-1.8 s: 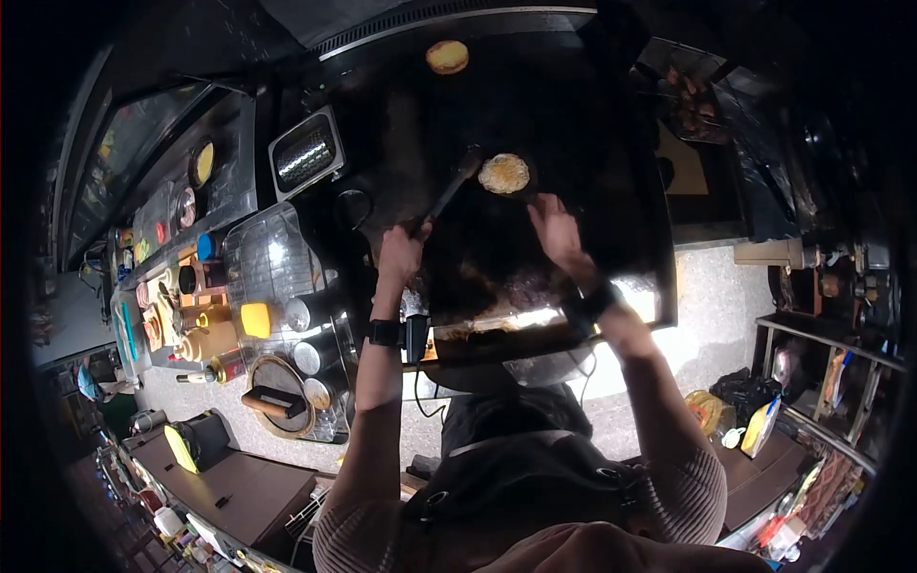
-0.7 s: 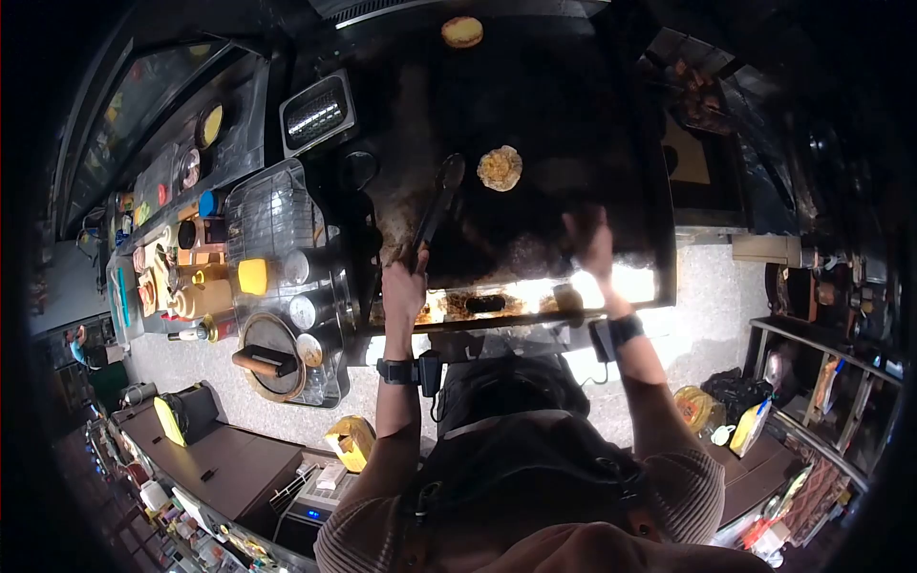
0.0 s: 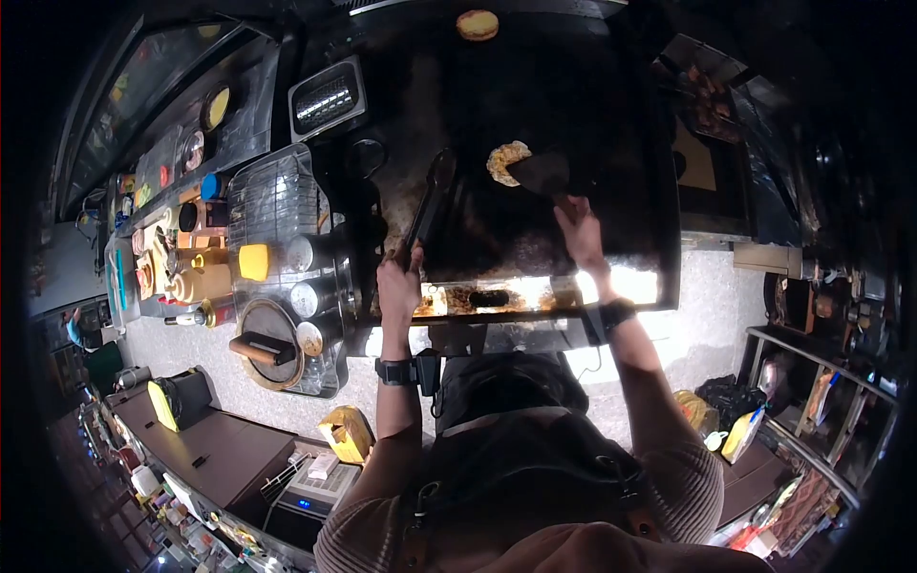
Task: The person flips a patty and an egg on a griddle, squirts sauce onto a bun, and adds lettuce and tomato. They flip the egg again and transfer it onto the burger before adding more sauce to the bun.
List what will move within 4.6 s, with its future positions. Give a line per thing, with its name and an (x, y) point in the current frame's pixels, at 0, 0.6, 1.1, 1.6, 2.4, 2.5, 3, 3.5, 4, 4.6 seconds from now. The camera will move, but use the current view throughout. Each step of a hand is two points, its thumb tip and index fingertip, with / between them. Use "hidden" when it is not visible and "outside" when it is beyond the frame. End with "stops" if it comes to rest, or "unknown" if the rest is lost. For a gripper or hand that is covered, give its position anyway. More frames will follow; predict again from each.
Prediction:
metal tongs: (428, 205) (443, 194) (424, 209) (398, 223) (434, 223) (436, 222) (445, 219) (453, 185) (456, 192) (488, 277)
wide metal spatula with wooden handle: (549, 180) (599, 224) (554, 196) (546, 175) (646, 258) (646, 257) (625, 230) (555, 188) (570, 221) (554, 272)
fried egg: (509, 163) (509, 163) (509, 163) (509, 163) (509, 163) (509, 163) (509, 163) (509, 163) (538, 198) (542, 250)
left hand: (421, 247)/(410, 241) (429, 226)/(416, 230) (419, 245)/(408, 241) (396, 267)/(383, 261) (430, 262)/(421, 258) (433, 260)/(423, 254) (439, 257)/(429, 252) (443, 206)/(433, 204) (428, 246)/(424, 238) (458, 316)/(450, 302)
right hand: (558, 210)/(570, 200) (587, 230)/(596, 218) (564, 223)/(574, 211) (553, 204)/(567, 192) (645, 270)/(652, 264) (643, 267)/(651, 259) (612, 243)/(620, 229) (569, 207)/(573, 196) (586, 248)/(592, 229) (569, 296)/(577, 285)

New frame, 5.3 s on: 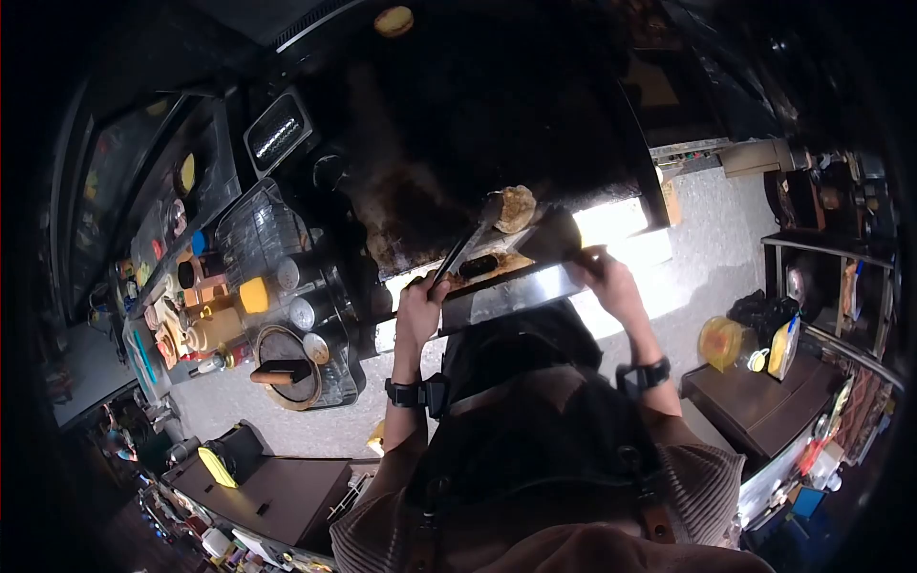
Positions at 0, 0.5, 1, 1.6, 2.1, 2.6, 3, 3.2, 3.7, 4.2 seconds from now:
metal tongs: (463, 246) (446, 220) (446, 225) (287, 442) (264, 507) (201, 461) (173, 417) (164, 395) (160, 381) (160, 377)
wide metal spatula with wooden handle: (556, 241) (556, 231) (528, 216) (379, 338) (238, 461) (185, 429) (166, 387) (160, 366) stops
fried egg: (514, 209) (511, 209) (503, 205) (359, 312) (232, 437) (188, 417) (170, 374) (167, 354) (163, 346) (167, 344)
left hand: (448, 281)/(438, 271) (425, 252)/(411, 251) (424, 262)/(414, 261) (329, 486)/(307, 477) (296, 527)/(279, 530) (220, 480)/(209, 482) (186, 436)/(178, 434) (174, 413)/(167, 410) (167, 398)/(161, 392) (168, 397)/(162, 390)
right hand: (580, 268)/(589, 255) (584, 254)/(587, 240) (553, 229)/(554, 214) (415, 363)/(409, 337) (251, 465)/(244, 453) (193, 433)/(189, 423) (172, 391)/(169, 382) (167, 373)/(166, 365) (164, 365)/(163, 357) (165, 373)/(163, 366)

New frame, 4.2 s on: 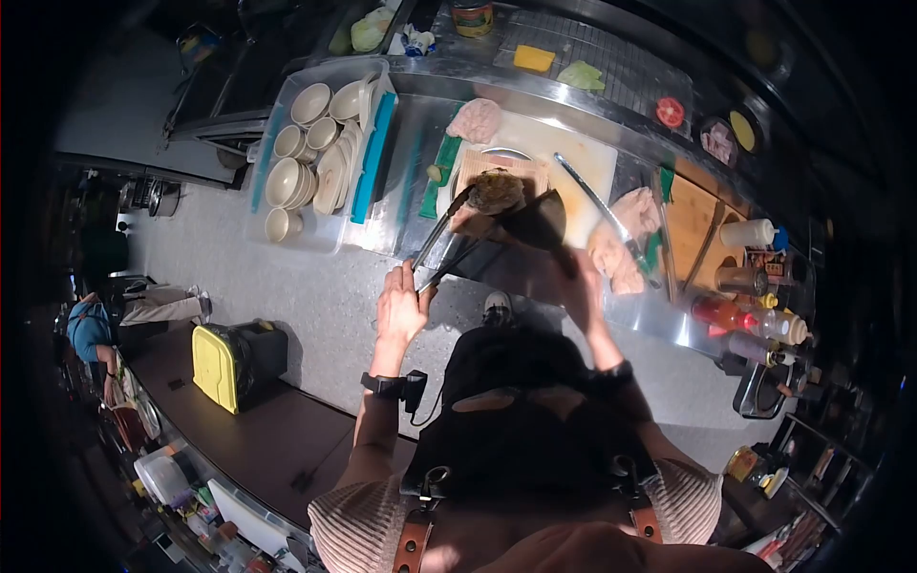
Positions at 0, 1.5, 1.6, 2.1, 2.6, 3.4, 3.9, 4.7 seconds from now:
metal tongs: (449, 238) (780, 390) (795, 405) (836, 368) (848, 293) (832, 247) (868, 307) (730, 424)
wide metal spatula with wooden handle: (542, 225) (764, 496) (770, 495) (808, 427) (815, 386) (817, 382) (817, 381) hidden
toasted bun half: (829, 228) (829, 228) (829, 228) (829, 228) (829, 228) (830, 226) (870, 275) (741, 375)
left hand: (431, 289)/(407, 261) (756, 418)/(758, 400) (774, 429)/(776, 414) (817, 393)/(817, 377) (842, 307)/(838, 294) (831, 260)/(823, 249) (866, 317)/(855, 315) (722, 447)/(690, 453)
right hand: (557, 263)/(568, 248) (745, 506)/(749, 507) (752, 507)/(755, 507) (800, 441)/(801, 438) (812, 397)/(811, 396) (817, 397)/(816, 394) (816, 392)/(817, 391) (764, 465)/(764, 464)

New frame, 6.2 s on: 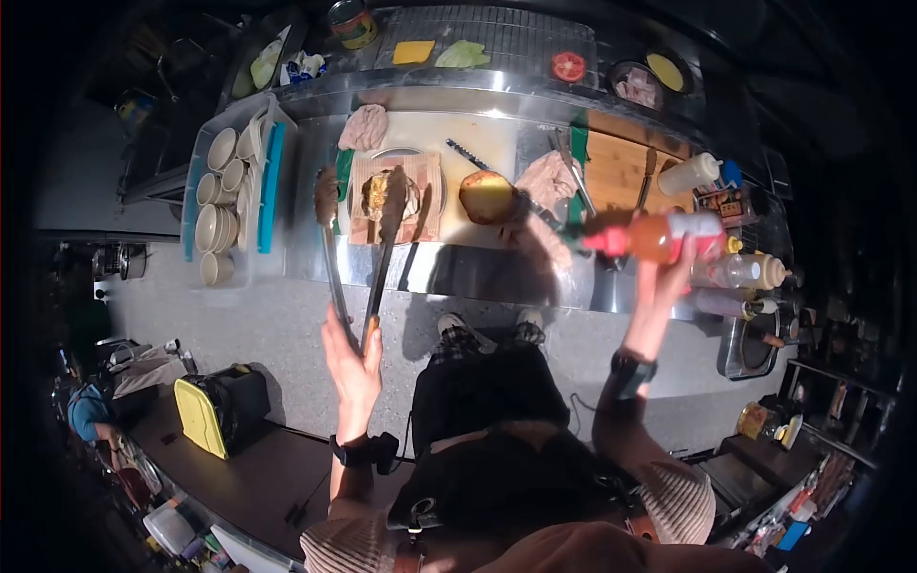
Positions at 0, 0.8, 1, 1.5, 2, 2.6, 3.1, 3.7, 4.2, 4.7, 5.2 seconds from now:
metal tongs: (357, 261) (304, 278) (303, 276) (297, 277) (300, 272) (303, 265) (295, 273) (285, 279) (412, 240) (617, 253) (614, 223)
red ketchup squeeze bottle: (662, 236) (524, 146) (515, 146) (498, 148) (499, 169) (540, 170) (506, 141) (563, 167) (674, 292) (695, 280) (695, 280)
left hand: (376, 333)/(333, 306) (329, 332)/(303, 317) (328, 331)/(301, 315) (322, 330)/(296, 313) (326, 326)/(298, 310) (328, 323)/(301, 304) (324, 328)/(295, 313) (292, 331)/(313, 312) (394, 291)/(414, 291) (596, 297)/(581, 267) (610, 281)/(578, 246)
right hand: (690, 237)/(684, 215) (502, 145)/(538, 129) (493, 144)/(530, 128) (477, 147)/(513, 132) (477, 173)/(510, 155) (519, 167)/(557, 152) (483, 138)/(523, 122) (602, 160)/(579, 154) (683, 288)/(669, 269) (680, 290)/(661, 274) (608, 274)/(594, 275)

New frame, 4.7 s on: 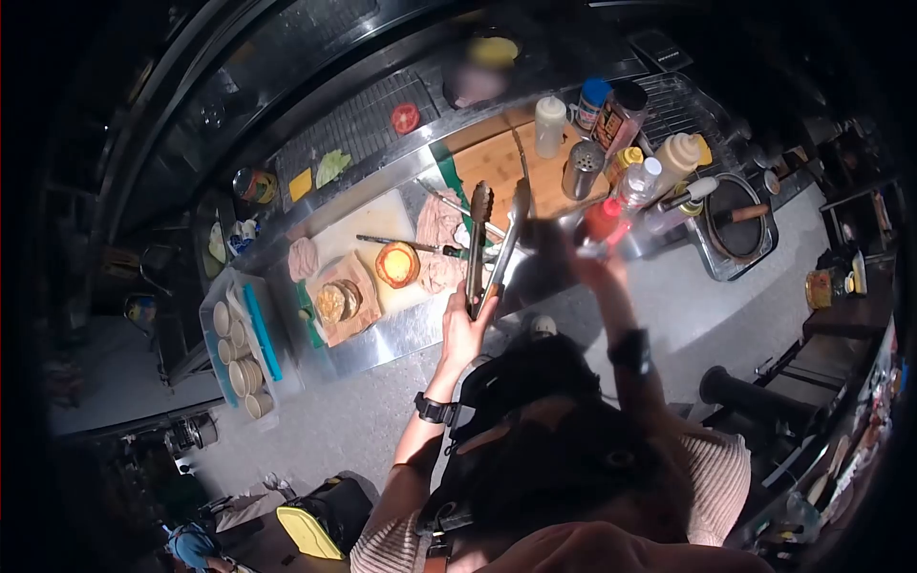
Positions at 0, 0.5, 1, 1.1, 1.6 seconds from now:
metal tongs: (491, 251) (476, 229) (532, 184) (627, 175) (803, 193)
left hand: (491, 298)/(469, 282) (494, 279)/(463, 265) (557, 283)/(563, 264) (605, 297)/(615, 266) (542, 214)/(526, 195)
right hand: (600, 235)/(571, 234) (489, 275)/(487, 279) (546, 255)/(547, 240) (620, 248)/(624, 231) (795, 212)/(804, 223)

